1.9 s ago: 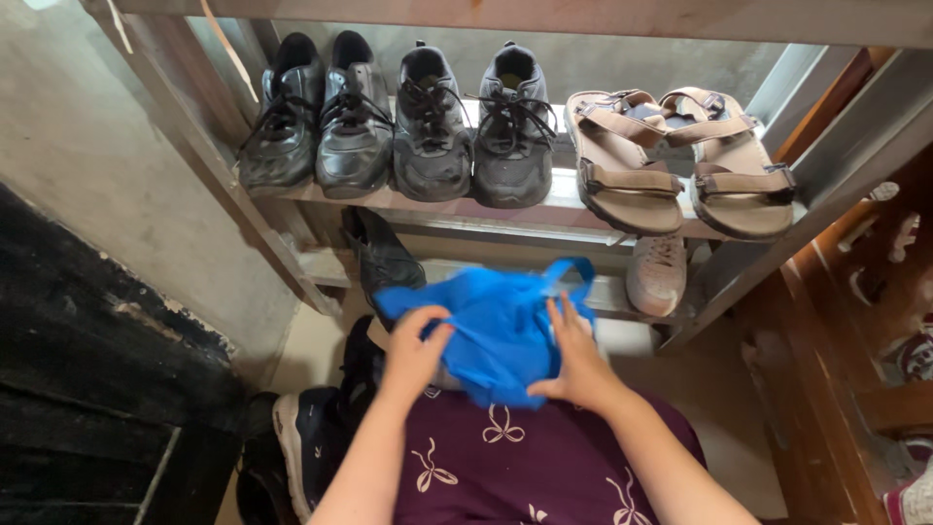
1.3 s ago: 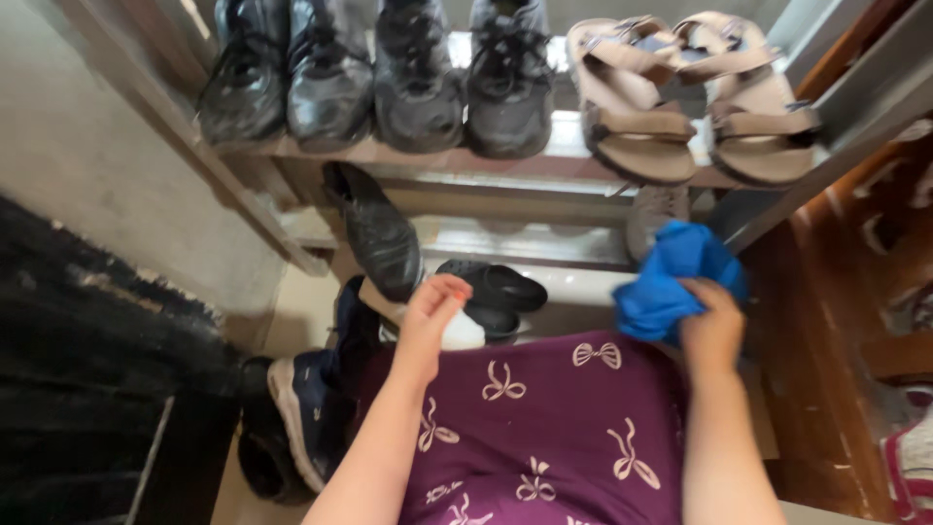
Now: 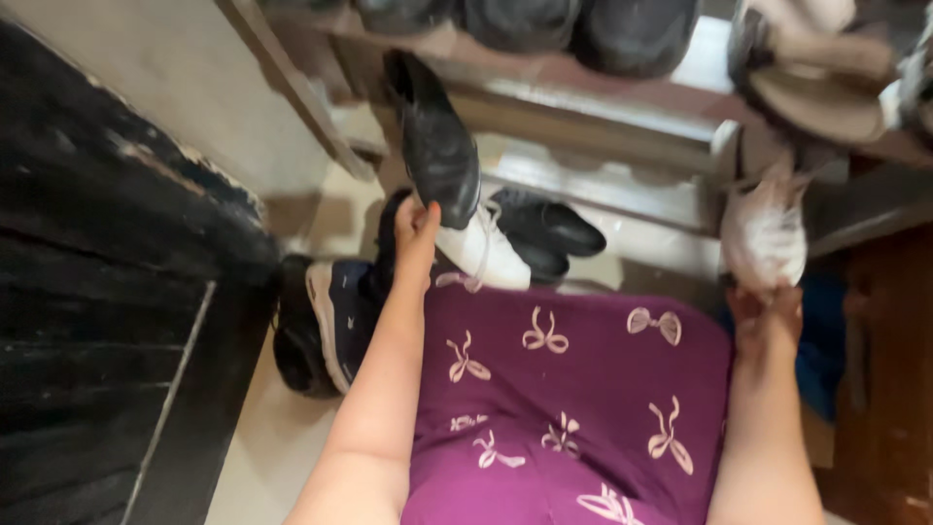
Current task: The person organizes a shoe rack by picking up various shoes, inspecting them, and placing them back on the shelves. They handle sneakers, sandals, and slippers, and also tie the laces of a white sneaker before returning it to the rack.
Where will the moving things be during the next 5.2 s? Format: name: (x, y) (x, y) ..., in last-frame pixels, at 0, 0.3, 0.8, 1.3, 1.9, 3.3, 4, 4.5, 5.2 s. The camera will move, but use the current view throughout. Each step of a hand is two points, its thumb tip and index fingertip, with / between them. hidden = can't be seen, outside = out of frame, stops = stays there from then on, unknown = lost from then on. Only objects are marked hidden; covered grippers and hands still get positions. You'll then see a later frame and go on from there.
white lace-up sneaker: (481, 251) (497, 253) (509, 250) (534, 315) (692, 230) (736, 190) stops
black leather dress shoe: (437, 143) (437, 143) (437, 143) (437, 143) (437, 143) (437, 138) (572, 174) (663, 166) (664, 156)
left hand: (435, 213)/(420, 201) (480, 254)/(442, 236) (486, 237)/(446, 214) (477, 307)/(494, 292) (654, 235)/(618, 172) (459, 200)/(451, 197) (577, 250)/(560, 231) (645, 208)/(622, 211) (538, 241)/(529, 222)
right hand: (790, 280)/(770, 266) (780, 267)/(765, 265) (788, 280)/(771, 274) (779, 298)/(763, 302) (698, 308)/(688, 281) (647, 267)/(631, 252) (602, 244)/(607, 227) (657, 228)/(663, 214) (646, 246)/(640, 235)

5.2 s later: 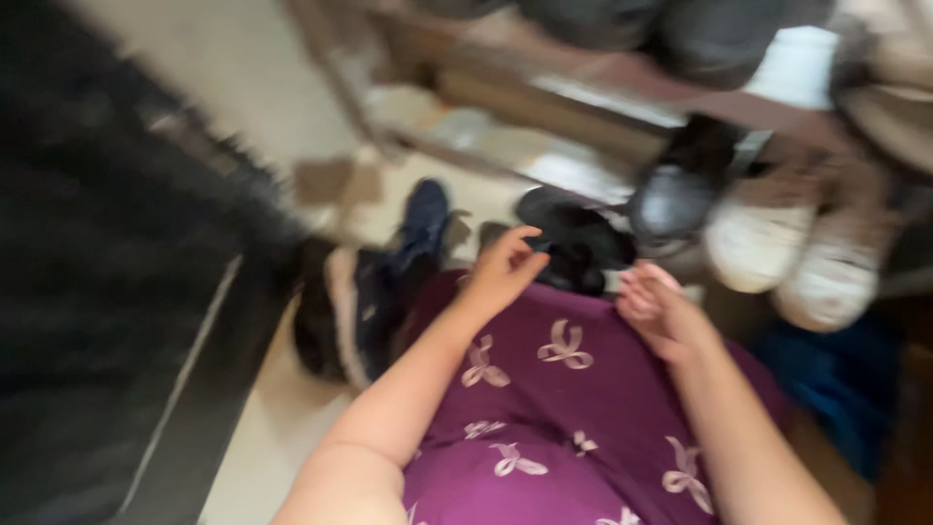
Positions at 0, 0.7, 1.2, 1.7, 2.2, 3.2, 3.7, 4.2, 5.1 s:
black leather dress shoe: (315, 314) (304, 315) (297, 359) (501, 288) (606, 170) (608, 154) stops
black clog with red charm: (561, 270) (561, 270) (561, 270) (561, 270) (561, 270) (561, 270) (485, 258) (426, 249) (522, 135)
black clog: (576, 226) (576, 226) (576, 226) (576, 226) (576, 226) (576, 226) (527, 221) (455, 191) (470, 101)
left hand: (539, 256)/(532, 235) (286, 346)/(283, 342) (242, 374)/(249, 348) (479, 170)/(478, 143) (403, 248)/(393, 221) (474, 275)/(479, 256) (426, 275)/(426, 255) (386, 271)/(358, 235) (446, 263)/(424, 218)
right hand: (648, 273)/(642, 261) (455, 300)/(443, 287) (483, 311)/(477, 263) (550, 304)/(545, 267) (612, 200)/(609, 197) (549, 253)/(576, 237) (526, 237)/(532, 242) (461, 222)/(454, 216) (508, 103)/(510, 73)

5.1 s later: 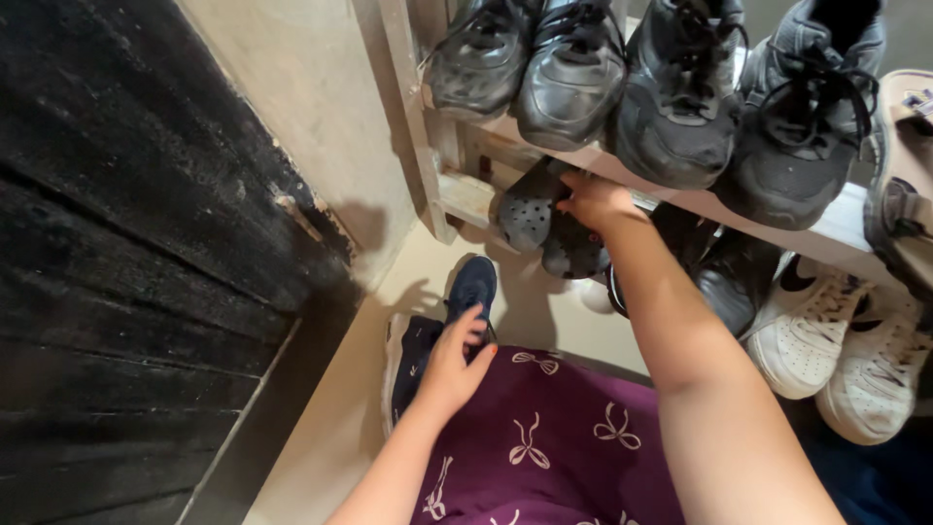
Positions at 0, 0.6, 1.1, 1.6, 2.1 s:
black clog with red charm: (577, 242) (574, 259) (611, 240) (605, 246) (588, 253)
black clog: (534, 207) (536, 215) (551, 216) (559, 224) (534, 231)
left hand: (493, 349)/(479, 304) (530, 270)/(520, 216) (542, 244)/(524, 199) (546, 253)/(532, 207) (453, 327)/(440, 299)
right hand: (560, 208)/(565, 182) (563, 202)/(578, 181) (566, 288)/(551, 259) (577, 297)/(555, 267) (580, 340)/(572, 320)

